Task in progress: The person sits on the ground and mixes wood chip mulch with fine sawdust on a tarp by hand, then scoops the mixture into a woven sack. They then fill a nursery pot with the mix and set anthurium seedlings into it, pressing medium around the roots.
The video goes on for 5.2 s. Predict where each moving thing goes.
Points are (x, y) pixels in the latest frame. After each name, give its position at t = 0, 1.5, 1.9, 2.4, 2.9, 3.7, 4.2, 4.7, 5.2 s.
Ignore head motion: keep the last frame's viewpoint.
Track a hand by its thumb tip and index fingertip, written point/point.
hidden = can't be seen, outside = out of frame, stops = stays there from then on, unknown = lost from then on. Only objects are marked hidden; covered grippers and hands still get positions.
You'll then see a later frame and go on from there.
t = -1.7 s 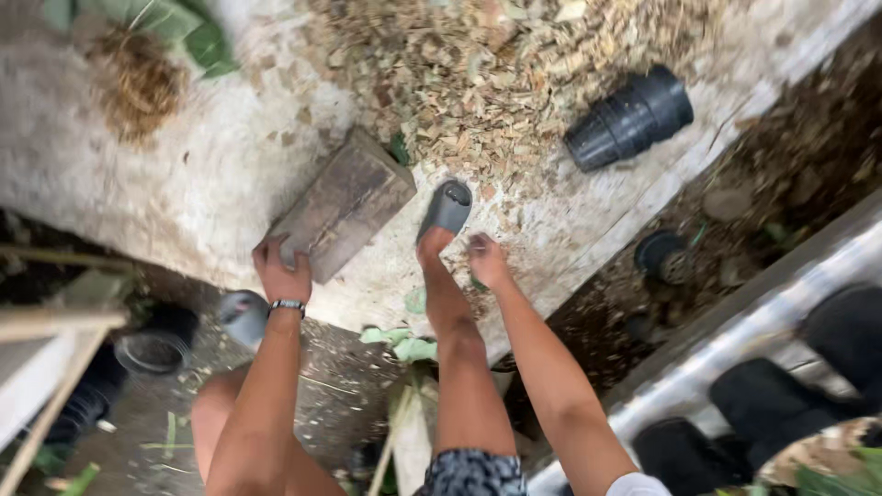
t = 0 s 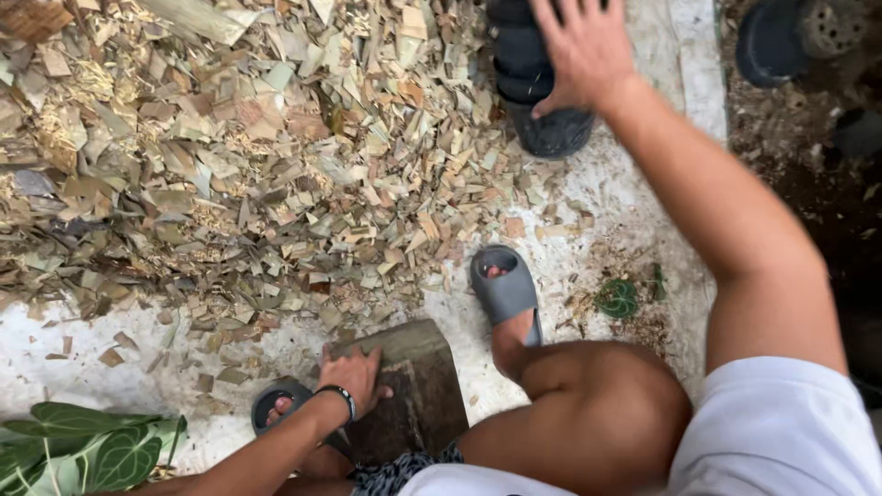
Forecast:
wooden block stool: (402, 389) (411, 419) (410, 411) (386, 379) stops
stack of black nursery pots: (540, 76) (723, 211) stops
pile of wood chip mulch mix: (248, 152) (248, 152) (248, 152) (243, 170) (192, 90) (220, 136) (175, 100) (165, 102) (160, 136)
left hand: (388, 395)/(374, 352) (385, 366)/(365, 326) (378, 356)/(351, 326) (164, 260)/(114, 289) (298, 177)/(303, 178) (95, 88)/outside (43, 168)/(60, 191) (274, 133)/(250, 119) (207, 162)/(189, 159)
right hand: (539, 115)/(545, 1) (702, 212)/(751, 197) (526, 157)/(540, 126) (497, 165)/(538, 151) (380, 115)/(361, 120) outside (426, 84)/(454, 101) (336, 54)/(368, 55) outside

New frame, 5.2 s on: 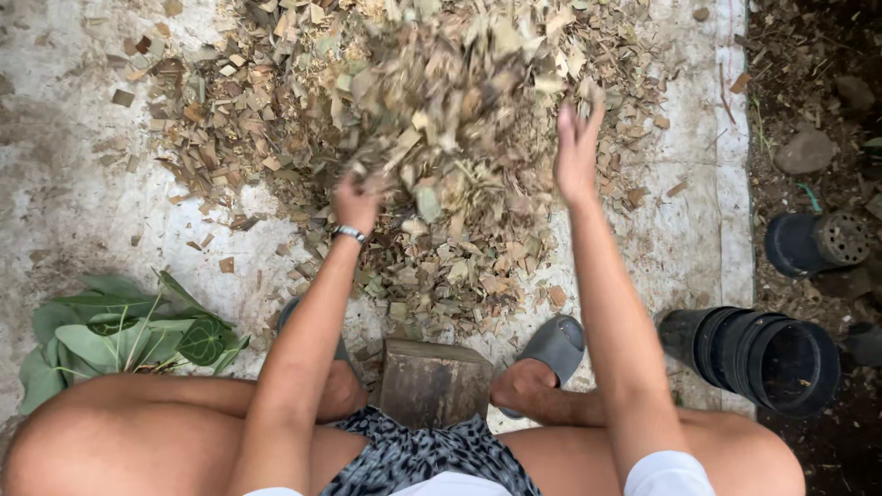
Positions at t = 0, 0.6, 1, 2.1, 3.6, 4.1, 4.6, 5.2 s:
pile of wood chip mulch mix: (420, 131) (417, 120) (425, 130) (430, 116) hidden (420, 170) (411, 199) (423, 168)
left hand: (385, 172)/(363, 170) (426, 193)/(427, 192) (395, 52)/(342, 25) (370, 2)/(395, 5) unknown
right hand: (563, 110)/(599, 85) (482, 192)/(459, 193) (581, 60)/(586, 55) outside unknown

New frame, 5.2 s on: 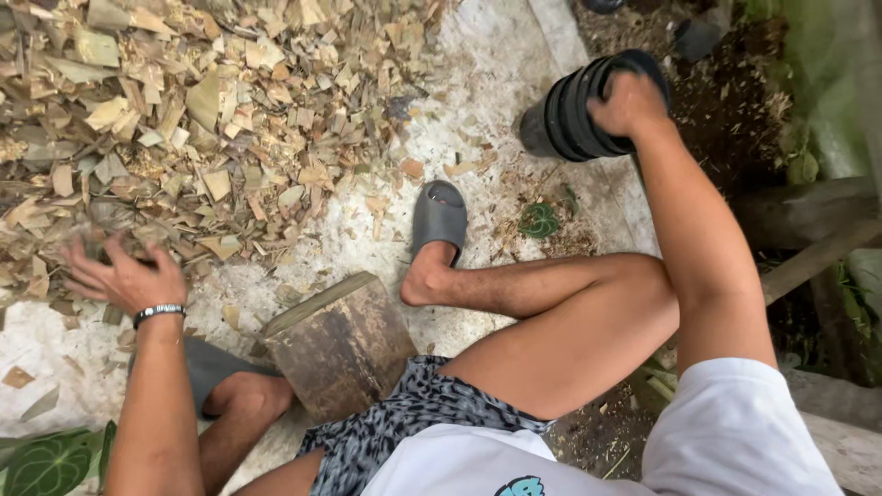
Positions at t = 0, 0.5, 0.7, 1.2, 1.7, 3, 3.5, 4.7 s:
single black nursery pot: (634, 94) (673, 66) (606, 2) (283, 226) (298, 238) (284, 238) (303, 238) (290, 242)
pile of wood chip mulch mix: (200, 117) (200, 117) (200, 117) (200, 117) (118, 122) outside stops
left hand: (148, 254)/(129, 248) (146, 250)/(87, 246) (141, 252)/(87, 243) (159, 259)/(110, 250) (177, 193)/(98, 210) (229, 233)/(192, 211) (252, 262)/(235, 216) outside
right hand: (590, 99)/(607, 85) (618, 82)/(630, 73) (548, 87)/(558, 85) (332, 274)/(314, 270) (260, 156)/(299, 121) (312, 245)/(272, 217) (310, 265)/(294, 255) (291, 188)/(281, 184)

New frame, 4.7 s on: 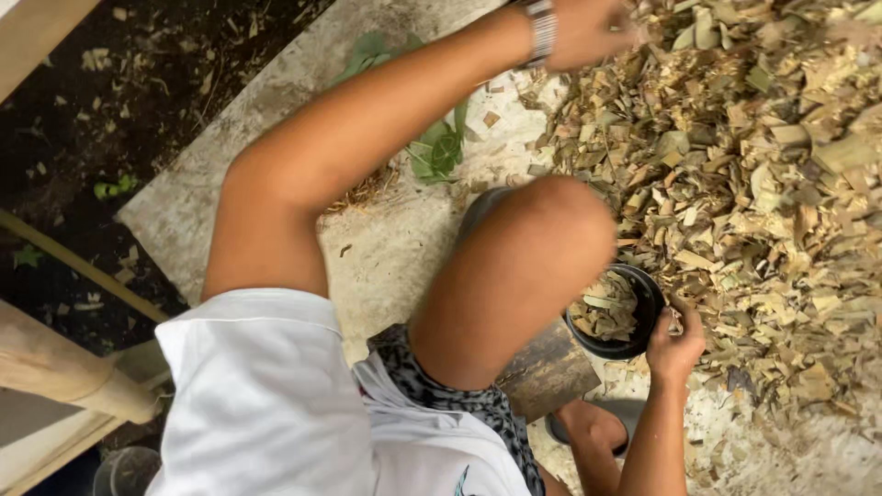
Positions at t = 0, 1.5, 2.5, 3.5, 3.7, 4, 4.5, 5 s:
single black nursery pot: (616, 311) (665, 347) stops
anthurium seedling with heart-shaped leaves: hidden (817, 77) outside outside outside outside outside outside
left hand: (616, 52)/(616, 34) (706, 120)/(721, 100) (777, 320)/(797, 302) (789, 344)/(826, 335) (810, 355)/(848, 344) (850, 384)/outside (876, 416)/outside (867, 419)/outside
right hand: (669, 311)/(669, 301) (757, 283)/(766, 269) (812, 330)/(807, 337) (853, 359)/(842, 353) (857, 373)/(842, 367) (875, 405)/(878, 394) outside outside

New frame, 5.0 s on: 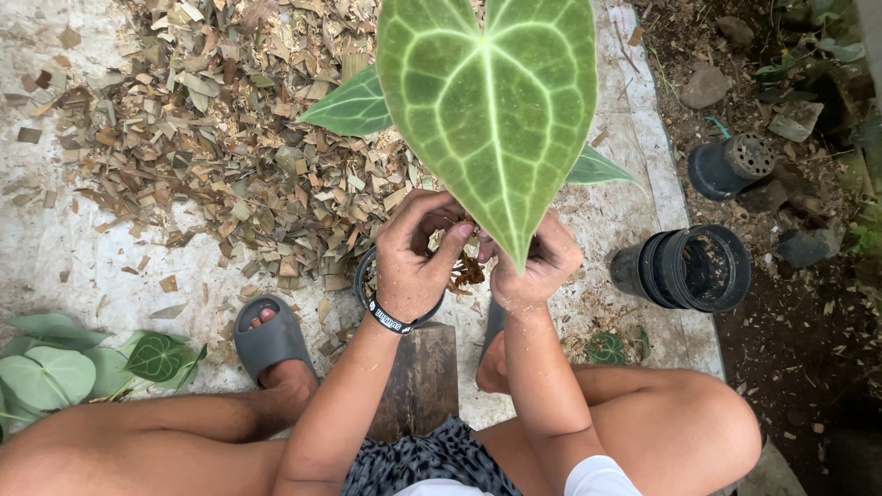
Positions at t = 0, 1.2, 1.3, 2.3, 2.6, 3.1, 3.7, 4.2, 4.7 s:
single black nursery pot: (395, 289) (395, 289) (395, 289) (395, 289) (395, 289) (396, 296) (391, 265) stops
anthurium seedling with heart-shaped leaves: (482, 131) (416, 124) (413, 132) (435, 241) (421, 262) (396, 241) (363, 248) (358, 267) (351, 256)
left hand: (467, 225)/(460, 195) (433, 197)/(425, 178) (423, 198)/(412, 182) (416, 279)/(404, 249) (408, 276)/(407, 261) (388, 258)/(388, 252) (372, 255)/(372, 247) (371, 271)/(369, 263) (367, 265)/(366, 256)
right hand: (505, 224)/(500, 210) (481, 194)/(490, 179) (445, 206)/(457, 179) (428, 271)/(436, 255) (420, 281)/(421, 264) (426, 285)/(423, 275) (426, 237)/(428, 235) (401, 217)/(405, 145) (426, 199)/(434, 177)

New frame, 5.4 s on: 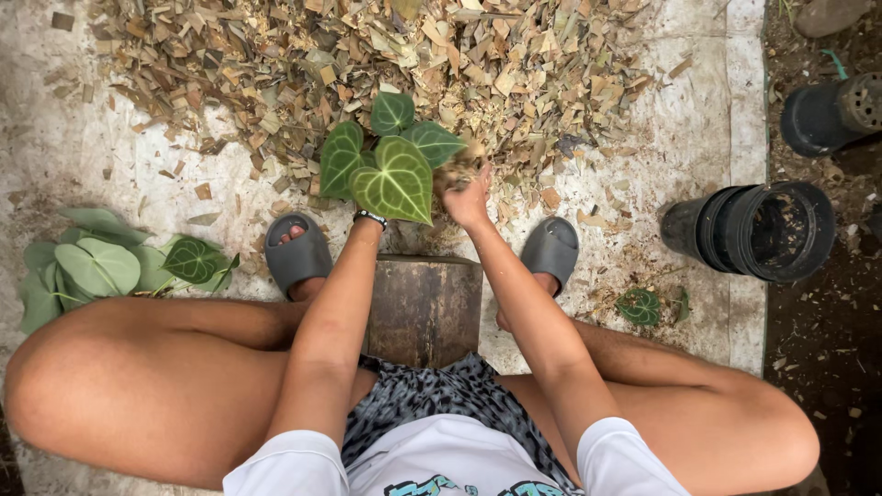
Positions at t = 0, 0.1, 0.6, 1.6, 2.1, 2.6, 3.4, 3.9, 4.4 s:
single black nursery pot: (420, 193) (420, 193) (420, 193) (423, 174) (410, 183) (401, 179) (413, 187) stops
anthurium seedling with heart-shaped leaves: (386, 158) (387, 152) (393, 158) (402, 178) (380, 153) (374, 170) (385, 183) (389, 174) (383, 160)
left hand: (409, 171)/(405, 160) (408, 170)/(402, 159) (411, 175)/(398, 159) (418, 179)/(406, 160) (405, 169)/(385, 147) (400, 168)/(377, 152) (402, 190)/(377, 166) (393, 181)/(378, 157) (396, 172)/(372, 140)
right hand: (428, 181)/(466, 145) (429, 189)/(473, 138) (415, 241)/(420, 206) (446, 191)/(455, 166) (408, 215)/(427, 213) (441, 191)/(440, 177) (456, 181)/(490, 111) (465, 156)/(459, 122) (457, 164)/(459, 168)

